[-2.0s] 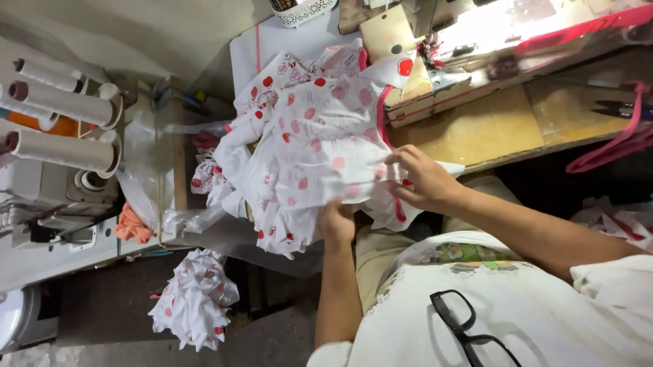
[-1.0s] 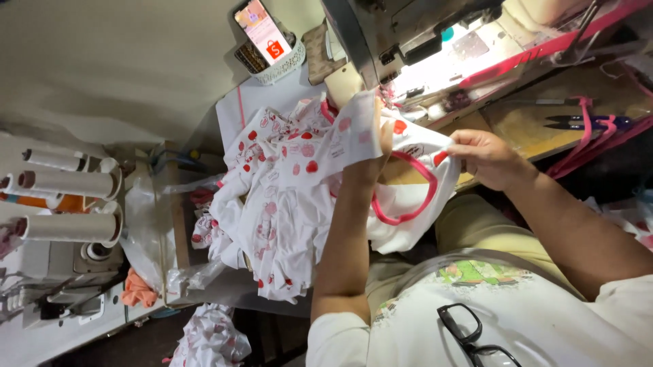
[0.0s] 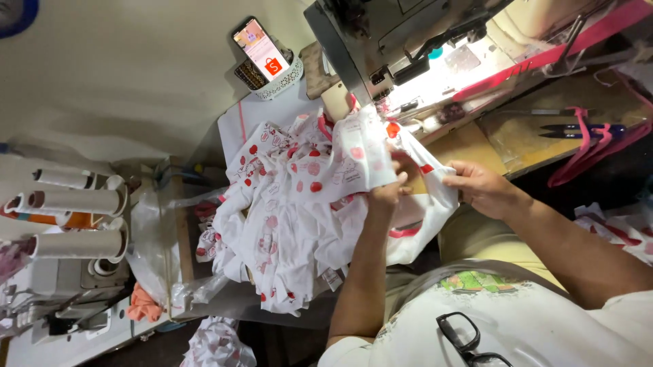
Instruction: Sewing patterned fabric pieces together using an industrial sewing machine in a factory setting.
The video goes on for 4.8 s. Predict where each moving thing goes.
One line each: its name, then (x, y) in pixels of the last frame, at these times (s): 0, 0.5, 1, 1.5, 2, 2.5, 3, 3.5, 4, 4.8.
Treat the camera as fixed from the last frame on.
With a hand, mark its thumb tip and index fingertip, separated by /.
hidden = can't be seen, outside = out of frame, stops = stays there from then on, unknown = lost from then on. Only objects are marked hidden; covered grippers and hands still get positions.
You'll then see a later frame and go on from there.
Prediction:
white garment piece with red print: (393, 168) (387, 173) (385, 165) (352, 135) (301, 125) stops
white garment piece with red print: hidden hidden hidden hidden (316, 218) (314, 220) (264, 273) (312, 253) (315, 243) (360, 183)
left hand: (407, 173)/(392, 147) (366, 119)/(363, 131) (381, 208)/(391, 194) (329, 128)/(338, 121) (266, 158)/(260, 128) (308, 244)/(305, 231) (231, 310)/(228, 303) (263, 228)/(257, 206) (276, 199)/(278, 199) (357, 157)/(374, 144)
right hand: (441, 180)/(439, 180) (417, 179)/(418, 184) (422, 169)/(414, 147) (401, 142)/(392, 135) (415, 195)/(402, 187) (374, 205)/(367, 196) (279, 221)/(270, 205) (378, 208)/(378, 209) (388, 245)/(380, 248) (408, 197)/(398, 192)

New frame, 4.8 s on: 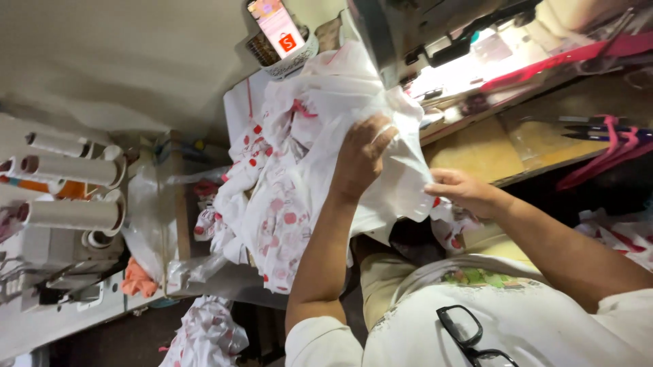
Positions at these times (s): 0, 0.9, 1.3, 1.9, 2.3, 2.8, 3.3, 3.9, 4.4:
white garment piece with red print: (377, 168) (383, 183) (390, 175) (395, 134) (407, 137) (433, 165) (411, 169) (387, 121) (365, 82)
left hand: (376, 141)/(396, 129) (421, 150)/(413, 121) (415, 134)/(405, 109) (367, 150)/(364, 139) (403, 162)/(404, 144) (405, 207)/(417, 205) (382, 177)/(390, 161) (412, 133)/(405, 121) (370, 87)/(374, 72)
right hand: (424, 186)/(415, 181) (454, 189)/(452, 195) (460, 172)/(456, 179) (441, 168)/(442, 177) (436, 152)/(424, 135) (556, 135)/(545, 136) (437, 155)/(438, 168) (436, 152)/(430, 147) (421, 129)/(412, 116)

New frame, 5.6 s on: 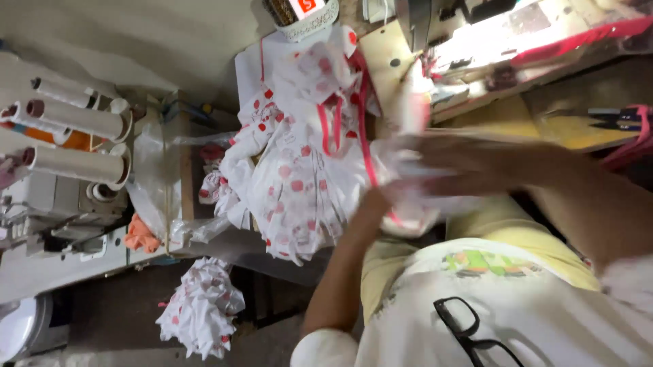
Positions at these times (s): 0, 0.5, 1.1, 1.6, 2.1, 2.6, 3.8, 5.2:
white garment piece with red print: (393, 173) (359, 147) (414, 134) (434, 120) (432, 117) (431, 93) (349, 42) (343, 47)
white garment piece with red print: hidden hidden hidden hidden (308, 172) (308, 172) (306, 172) (342, 175)
left hand: (404, 214)/(409, 200) (358, 164)/(358, 160) (408, 102)/(401, 89) (409, 92)/(409, 70) (421, 102)/(413, 76) (421, 136)/(427, 114) (259, 155)/(255, 147) (319, 143)/(324, 120)
right hand: (438, 192)/(409, 164) (398, 189)/(398, 171) (473, 149)/(468, 153) (486, 130)/(489, 132) (471, 156)/(459, 154) (457, 145)/(452, 125) (337, 87)/(333, 79) (420, 190)/(417, 192)

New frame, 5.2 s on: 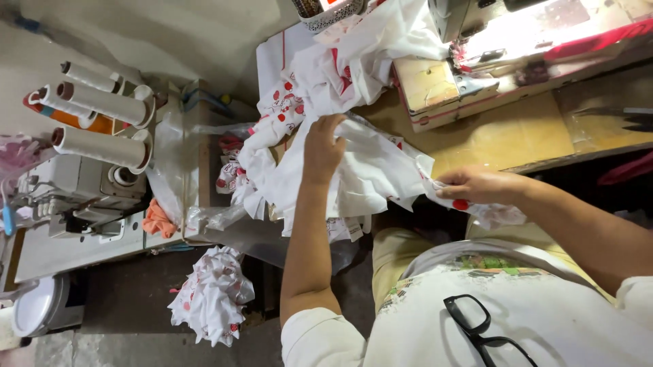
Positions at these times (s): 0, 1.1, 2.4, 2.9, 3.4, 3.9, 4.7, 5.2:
white garment piece with red print: (362, 173) (412, 139) (454, 101) (464, 149) (460, 142) (432, 100) (417, 55) (405, 31)
left hand: (339, 140)/(345, 118) (447, 97)/(463, 86) (405, 79)/(401, 56) (433, 178)/(443, 176) (422, 176)/(443, 165) (404, 59)/(410, 53) (432, 73)/(435, 58) (389, 72)/(391, 53)
right hand: (439, 191)/(436, 193) (461, 160)/(459, 163) (478, 141)/(476, 150) (552, 151)/(547, 151) (473, 126)/(474, 137) (474, 118)/(471, 127) (475, 106)/(465, 88) (469, 122)/(465, 95)

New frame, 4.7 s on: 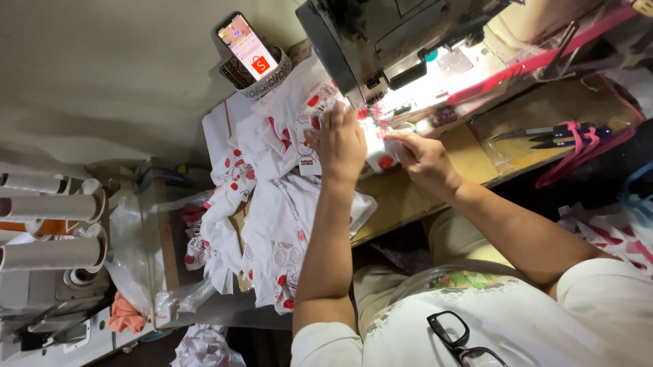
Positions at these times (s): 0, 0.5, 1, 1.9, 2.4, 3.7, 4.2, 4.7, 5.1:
white garment piece with red print: (332, 117) (324, 92) (378, 188) (333, 193) (363, 190) (378, 172) (364, 156) (328, 103) (303, 112)
left hand: (355, 124)/(355, 110) (324, 123)/(321, 107) (377, 192)/(370, 174) (341, 194)/(341, 184) (375, 160)/(369, 139) (349, 118)/(342, 110) (359, 201)/(369, 197) (335, 125)/(331, 108) (256, 196)/(251, 192)
right hand: (397, 148)/(384, 135) (397, 162)/(387, 139) (433, 191)/(426, 194) (381, 220)/(374, 208) (427, 199)/(419, 201) (412, 183)/(405, 179) (413, 175)/(404, 150) (378, 150)/(370, 137) (309, 154)/(302, 149)

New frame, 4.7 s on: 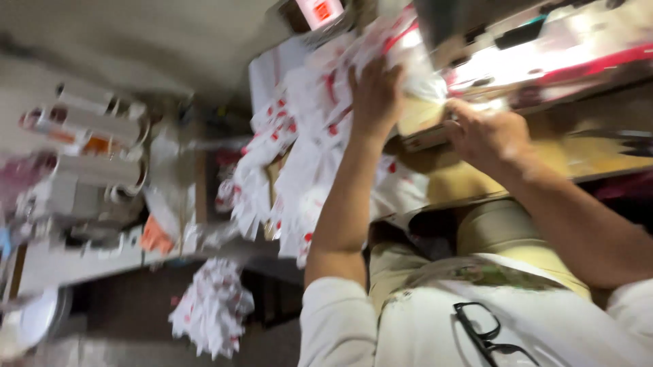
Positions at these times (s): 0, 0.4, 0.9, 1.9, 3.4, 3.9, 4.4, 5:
white garment piece with red print: (403, 61) (372, 68) (364, 64) (364, 64) (364, 64) hidden hidden hidden
white garment piece with red print: (337, 189) (340, 192) (334, 194) (378, 170) (433, 121) (442, 129) (449, 147) (455, 157)
left hand: (399, 89)/(400, 69) (305, 149)/(301, 145) (298, 199)/(296, 188) (399, 109)/(392, 108) (425, 165)/(415, 139) (492, 274)/(505, 248) (453, 206)/(464, 192) (442, 229)/(456, 225)
right hand: (446, 124)/(441, 108) (363, 116)/(356, 110) (329, 160)/(322, 136) (441, 184)/(439, 184) (465, 145)/(460, 146) (484, 148)/(475, 143) (482, 188)/(472, 152) (467, 153)/(455, 146)

